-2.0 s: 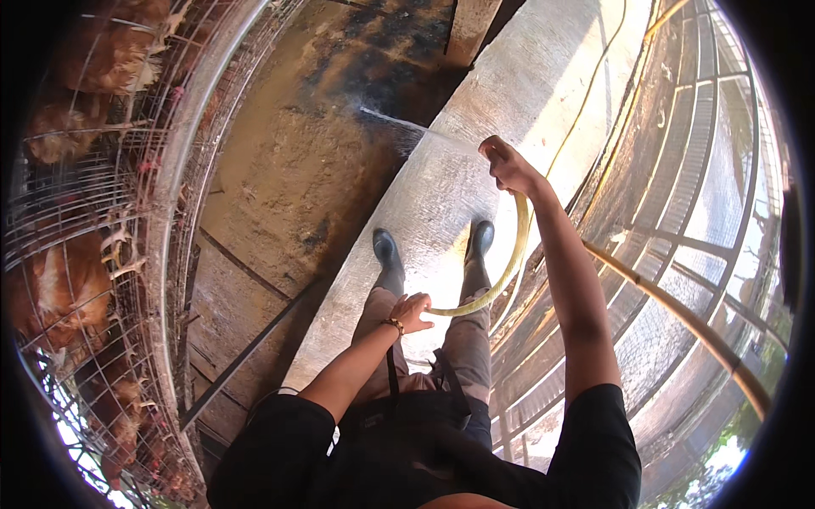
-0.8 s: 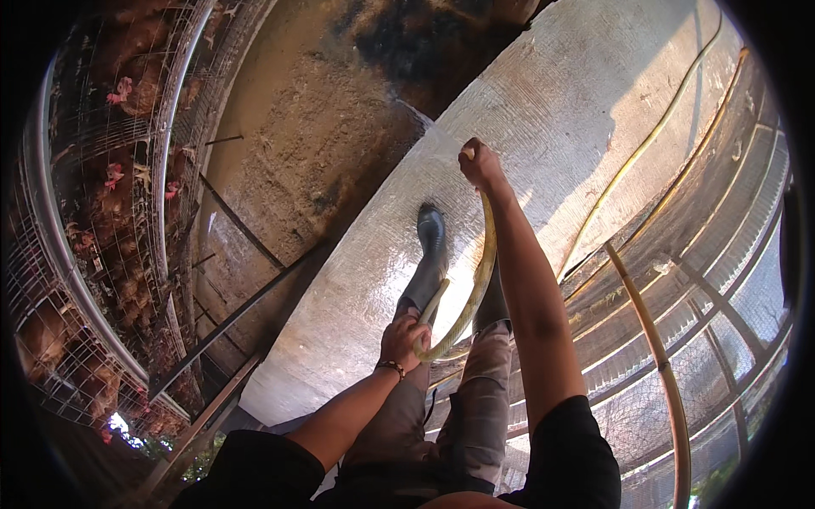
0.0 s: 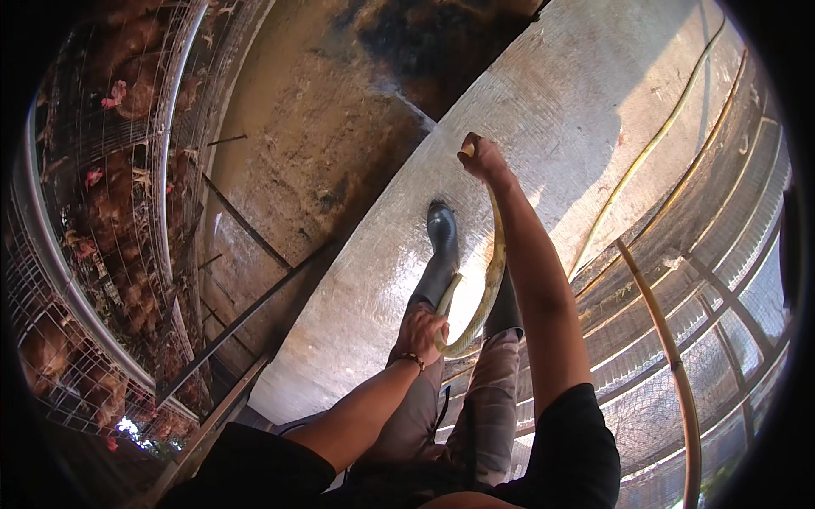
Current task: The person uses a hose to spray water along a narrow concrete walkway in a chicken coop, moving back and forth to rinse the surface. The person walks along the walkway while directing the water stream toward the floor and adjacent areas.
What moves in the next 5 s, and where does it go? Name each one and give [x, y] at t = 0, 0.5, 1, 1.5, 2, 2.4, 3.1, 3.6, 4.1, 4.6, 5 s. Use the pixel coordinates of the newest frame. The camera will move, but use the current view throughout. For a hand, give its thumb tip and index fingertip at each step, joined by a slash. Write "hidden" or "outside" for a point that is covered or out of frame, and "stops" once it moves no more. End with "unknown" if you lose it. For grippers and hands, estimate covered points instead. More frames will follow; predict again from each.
yellowish water hose: [492, 288] [484, 292] [481, 296] [475, 302] [474, 303] [477, 298] [481, 299] [482, 301] [479, 302] [475, 303] [464, 303]
right hand: [463, 156]/[468, 149] [453, 175]/[458, 163] [449, 184]/[454, 172] [440, 195]/[446, 183] [439, 189]/[446, 178] [447, 175]/[454, 163] [445, 183]/[448, 172] [445, 192]/[450, 181] [440, 200]/[444, 188] [430, 194]/[437, 187] [407, 202]/[420, 195]

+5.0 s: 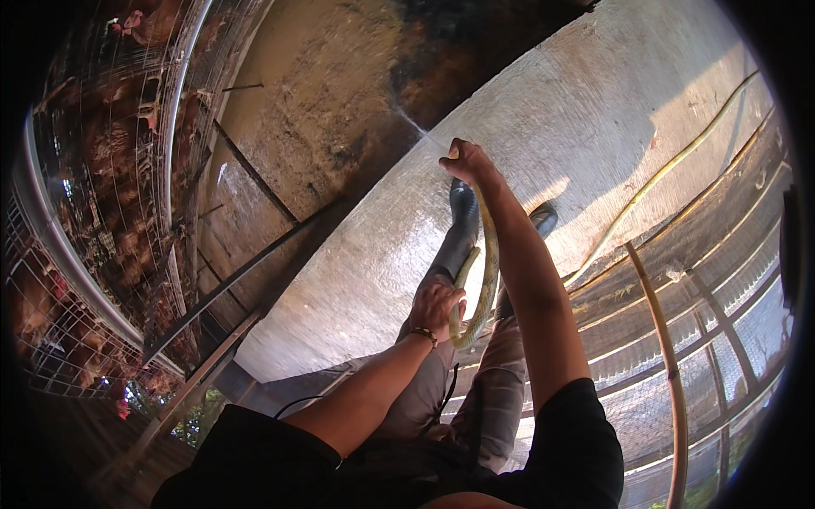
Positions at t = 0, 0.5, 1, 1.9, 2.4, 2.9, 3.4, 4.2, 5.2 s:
yellowish water hose: [490, 277] [490, 277] [499, 280] [578, 349] [655, 334] [730, 206] [735, 136] [674, 118] [715, 92]
left hand: [461, 303]/[461, 295] [461, 303]/[460, 296] [461, 303]/[461, 295] [480, 330]/[477, 328] [529, 337]/[524, 329] [600, 265]/[580, 252] [692, 250]/[679, 236] [704, 261]/[677, 241] [714, 237]/[703, 223]
right hand: [443, 163]/[456, 158] [448, 155]/[457, 146] [458, 156]/[467, 149] [583, 150]/[585, 173] [665, 132]/[678, 160] [673, 20]/[695, 46] outside/[696, 10] outside/[663, 1] outside

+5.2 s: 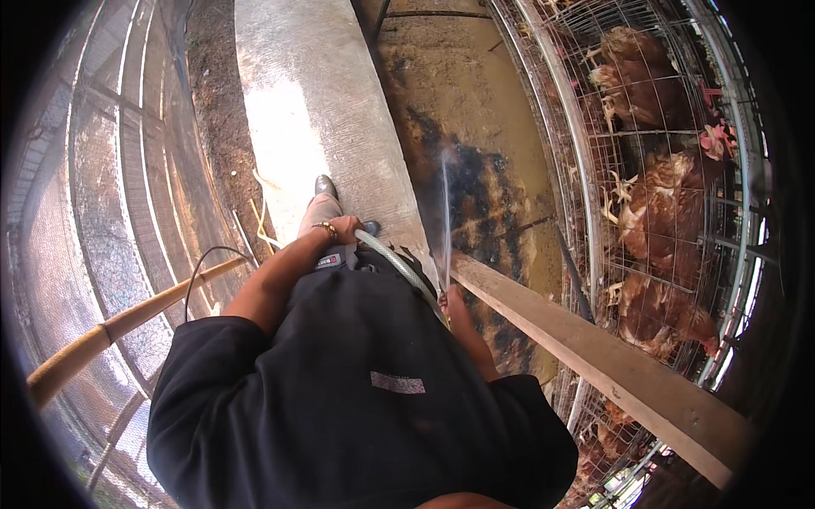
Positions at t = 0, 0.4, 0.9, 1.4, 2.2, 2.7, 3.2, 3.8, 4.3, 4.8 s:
yellowish water hose: [406, 271] [409, 267] [409, 257] [406, 241] [391, 220] [370, 208] [365, 197] [351, 171] [332, 111] [316, 74]
left hand: [358, 241]/[361, 238] [360, 235]/[361, 231] [364, 243]/[365, 236] [373, 238]/[372, 231] [341, 224]/[341, 219] [309, 205]/[318, 199] [290, 193]/[299, 187] [288, 174]/[290, 175] [273, 110]/[275, 109] [264, 50]/[258, 56]
right hand: [452, 288]/[446, 294] [455, 271]/[450, 280] [460, 268]/[457, 278] [459, 263]/[457, 273] [454, 221]/[455, 230] [434, 209]/[432, 216] [422, 189]/[417, 195] [410, 145]/[404, 150] [397, 94]/[393, 97] [389, 87]/[385, 90]

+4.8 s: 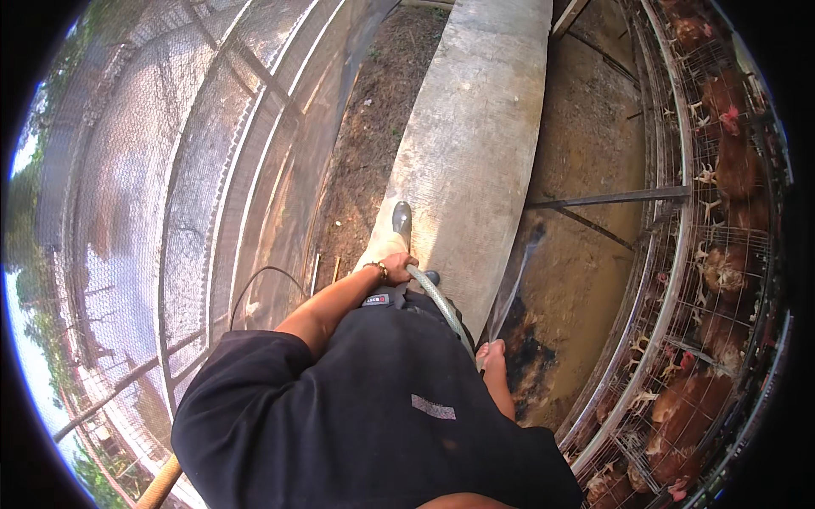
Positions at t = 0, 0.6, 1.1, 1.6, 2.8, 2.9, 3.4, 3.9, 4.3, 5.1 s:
yellowish water hose: [447, 312] [464, 230] [472, 205] [493, 163] [479, 120] [479, 120] [484, 129] [492, 148] [494, 156] [483, 152]
left hand: [418, 274]/[409, 273] [426, 185]/[426, 185] [435, 158]/[445, 160] [475, 98]/[472, 99] [460, 67]/[466, 73] [461, 67]/[467, 73] [474, 75]/[478, 81] [482, 89]/[485, 93] [486, 92]/[489, 98] [482, 95]/[483, 102]
right hand: [494, 340]/[489, 345] [502, 294]/[494, 295] [511, 268]/[506, 269] [529, 239]/[525, 236] [526, 179]/[520, 174] [526, 179]/[519, 175] [527, 189]/[522, 184] [541, 205]/[534, 202] [546, 215]/[539, 212] [523, 213]/[518, 208]

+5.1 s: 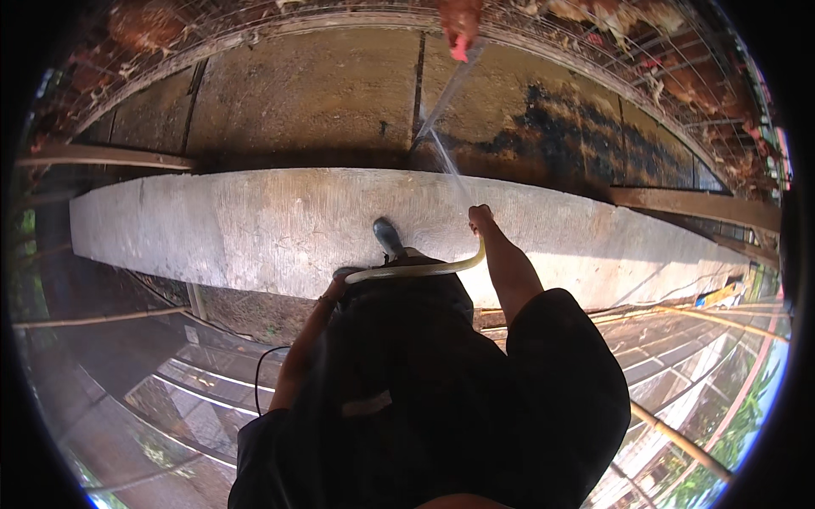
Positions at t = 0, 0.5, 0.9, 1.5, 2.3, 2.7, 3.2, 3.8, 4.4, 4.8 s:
yellowish water hose: [425, 270] [419, 295] [412, 303] [400, 320] [426, 302] [449, 295] [461, 293] [477, 282] [512, 245] [524, 250]
left hand: [355, 280]/[359, 275] [363, 278]/[371, 277] [352, 286]/[355, 288] [347, 299]/[348, 299] [373, 275]/[373, 277] [407, 261]/[407, 263] [428, 253]/[426, 253] [452, 231]/[449, 232] [480, 201]/[487, 200] [489, 206]/[490, 206]
right hand: [473, 212]/[470, 219] [477, 246]/[475, 251] [471, 260]/[468, 264] [463, 271]/[458, 277] [489, 262]/[485, 268] [511, 260]/[507, 263] [517, 258]/[513, 262] [535, 255]/[533, 257] [566, 226]/[565, 229] [584, 233]/[579, 236]

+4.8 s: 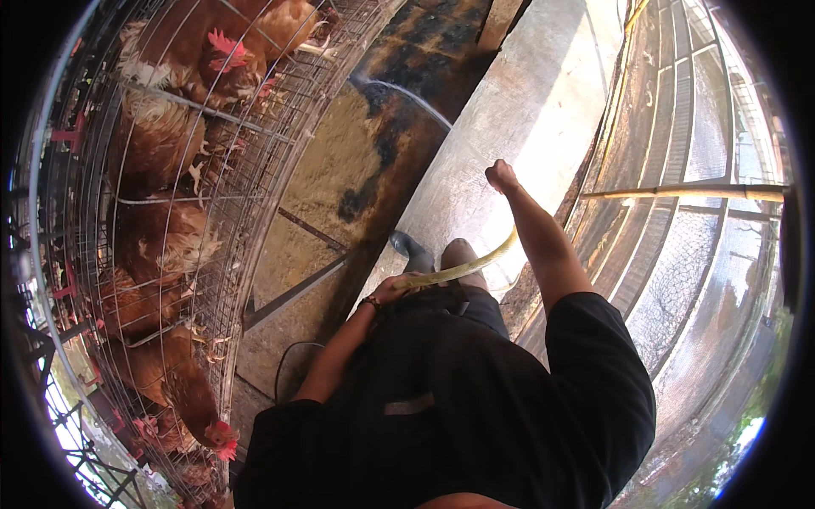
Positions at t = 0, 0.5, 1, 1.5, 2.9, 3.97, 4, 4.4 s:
yellowish water hose: [469, 267] [502, 231] [545, 141] [562, 125] [578, 134] [562, 136] stops
left hand: [409, 286]/[412, 280] [451, 242]/[449, 241] [488, 184]/[482, 188] [517, 149]/[511, 151] [536, 156]/[533, 154] [523, 154]/[520, 155] stops
right hand: [492, 172]/[495, 174] [512, 141]/[513, 141] [565, 82]/[557, 80] [566, 59]/[564, 69] [532, 72]/[536, 78] [517, 76]/[520, 81] stops

